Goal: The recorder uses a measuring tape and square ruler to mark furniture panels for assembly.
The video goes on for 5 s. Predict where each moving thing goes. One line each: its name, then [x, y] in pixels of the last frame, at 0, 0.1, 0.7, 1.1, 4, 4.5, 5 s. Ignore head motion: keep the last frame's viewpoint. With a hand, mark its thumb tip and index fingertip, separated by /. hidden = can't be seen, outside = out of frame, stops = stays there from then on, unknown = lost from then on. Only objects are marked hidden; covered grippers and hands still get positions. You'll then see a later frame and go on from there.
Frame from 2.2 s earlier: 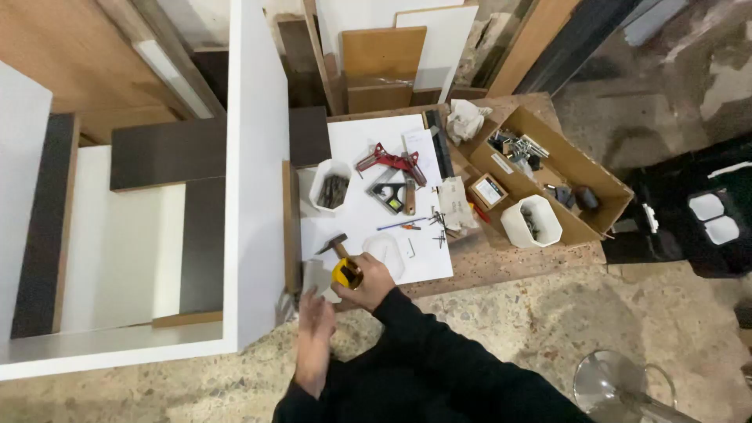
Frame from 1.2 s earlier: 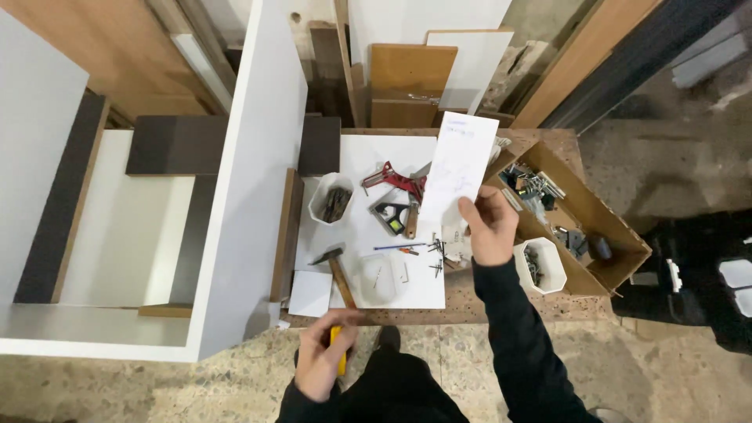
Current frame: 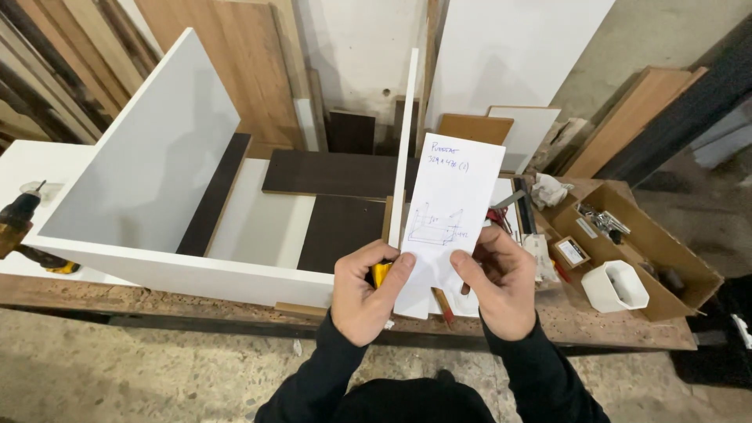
yellow tape measure: [381, 274] [381, 275] [393, 277] [398, 279] hidden hidden outside
white paper note with sketch: [450, 209] [450, 212] [462, 219] [468, 221] hidden hidden [368, 373]
left hand: [412, 259]/[406, 273] [411, 261]/[408, 275] [424, 264]/[420, 275] [429, 265]/[423, 277] unknown
right hand: [458, 255]/[459, 244] [458, 256]/[460, 243] [469, 259]/[471, 251] [474, 263]/[475, 254] unknown

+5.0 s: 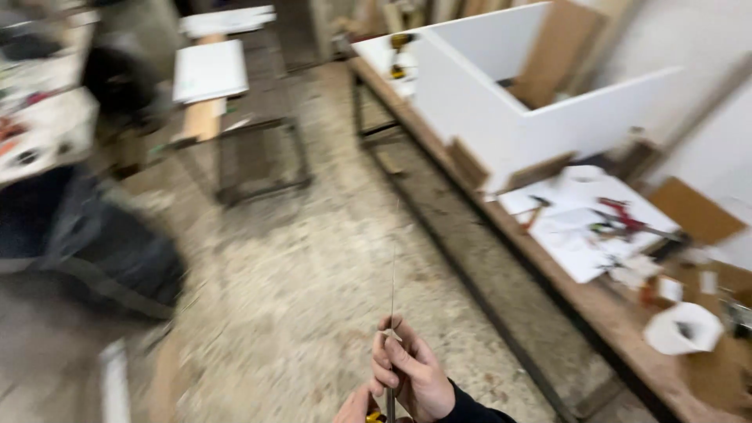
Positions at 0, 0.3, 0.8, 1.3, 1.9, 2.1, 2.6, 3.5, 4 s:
yellow tape measure: [374, 416] [405, 293] [446, 126] [472, 85] [515, 92] [518, 69] [506, 65] [499, 93] [495, 88]
metal try square: [391, 323] [431, 218] [448, 73] [476, 19] [483, 20] [486, 20] [513, 16] [522, 12] [524, 19]
left hand: [391, 409]/[376, 386] [434, 320]/[429, 293] [460, 90]/[460, 90] [480, 13]/[481, 21] outside outside outside outside outside
right hand: [389, 338]/[379, 325] [438, 255]/[430, 226] [443, 162]/[455, 147] [460, 98]/[480, 83] [516, 87]/[520, 91] [514, 64]/[519, 69] [501, 60]/[510, 66] [495, 84]/[502, 96] [489, 79]/[497, 91]

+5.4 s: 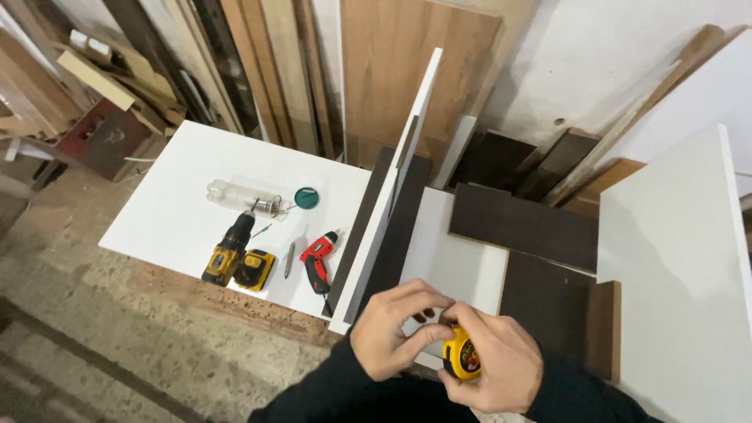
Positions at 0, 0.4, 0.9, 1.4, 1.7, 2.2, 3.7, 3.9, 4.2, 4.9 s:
yellow tape measure: [461, 352] [414, 372] [398, 278] [423, 284] [439, 324] [444, 338] outside outside outside outside
long wooden workbench with metal frame: [505, 311] [505, 311] [505, 311] [505, 311] [505, 311] [505, 311] [505, 311] [505, 311] [505, 311] [412, 409]
left hand: [449, 331]/[451, 304] [404, 373]/[388, 357] [321, 378]/[317, 388] [295, 352]/[292, 348] [277, 304]/[279, 298] [292, 311]/[297, 300] outside outside outside outside
right hand: [442, 372]/[445, 318] [408, 398]/[399, 351] [407, 292]/[389, 264] [413, 290]/[419, 276] [420, 333]/[431, 319] [431, 341]/[431, 336] outside outside outside outside

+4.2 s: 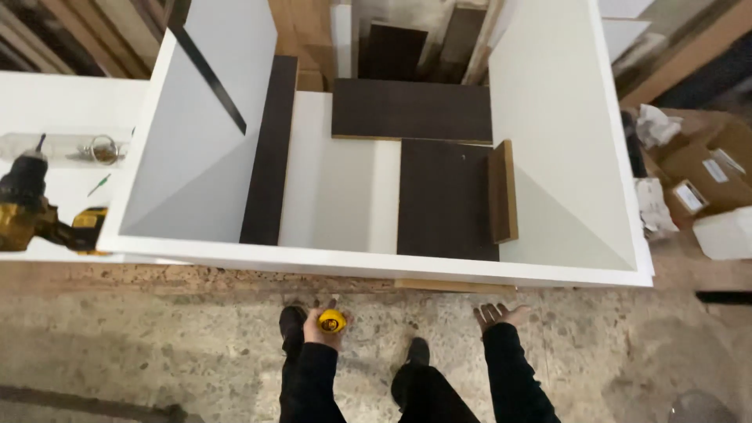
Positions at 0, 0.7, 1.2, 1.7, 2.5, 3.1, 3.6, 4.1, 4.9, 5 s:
yellow tape measure: [331, 321] [320, 333] [320, 341] [314, 345] [331, 335] [332, 341] outside outside outside outside
long wooden workbench with metal frame: [402, 200] [376, 267] [379, 292] [357, 314] [377, 251] [392, 257] outside stops
left hand: [324, 306]/[335, 305] [295, 318]/[315, 319] [296, 329]/[320, 324] [285, 336]/[314, 335] [304, 325]/[329, 318] [304, 328]/[327, 323] [445, 414]/outside outside outside outside
right hand: [535, 297]/[499, 291] [533, 330]/[497, 301] [540, 356]/[500, 321] [523, 338]/[481, 334] [529, 310]/[486, 296] [531, 314]/[487, 305] outside outside outside outside

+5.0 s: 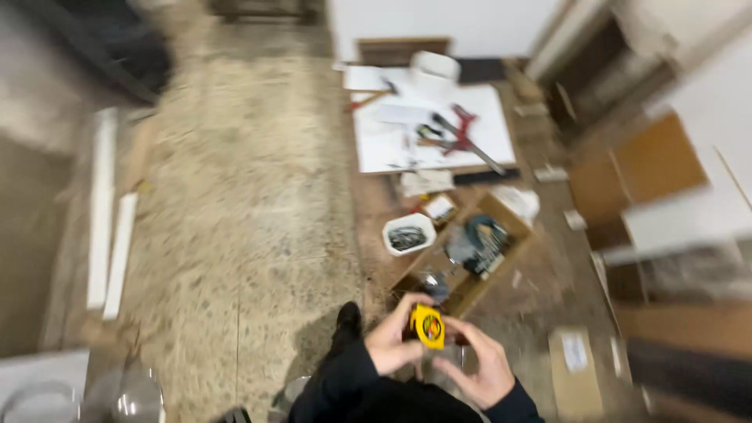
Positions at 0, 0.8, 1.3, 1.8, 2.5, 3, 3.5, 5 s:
yellow tape measure: [428, 327] outside outside outside outside outside outside outside
left hand: [423, 348]/[429, 305] outside outside outside outside outside outside outside/[110, 406]
right hand: [432, 356]/[442, 313] outside outside outside outside outside outside [161, 334]/[154, 332]

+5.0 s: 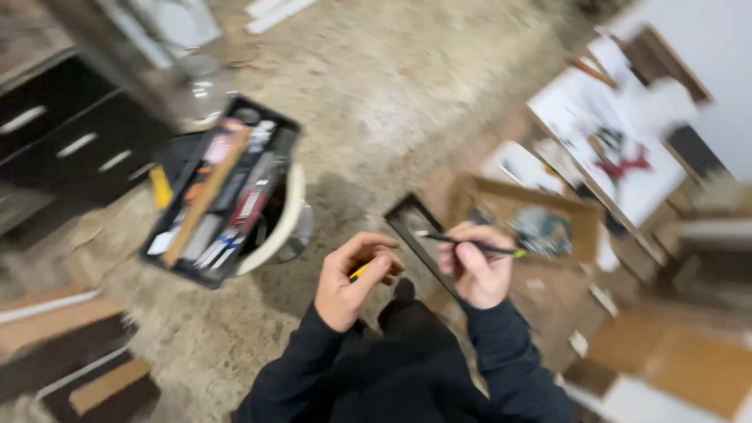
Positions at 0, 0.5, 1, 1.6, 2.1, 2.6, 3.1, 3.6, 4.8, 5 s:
yellow tape measure: [361, 271] [511, 420] outside [655, 346] [594, 287] [521, 225] [399, 32] outside outside outside
black pencil: [470, 243] outside outside [682, 355] [612, 284] [539, 218] [417, 28] outside outside outside
left hand: [381, 260]/[392, 257] outside/[547, 421] outside [680, 347]/[675, 350] [612, 276]/[611, 277] [534, 204]/[537, 214] [414, 11]/[419, 16] outside outside outside
right hand: [464, 248]/[457, 239] outside/[531, 420] outside [633, 346]/[628, 341] [623, 283]/[615, 281] [579, 205]/[568, 207] [463, 87]/[458, 86] outside outside outside

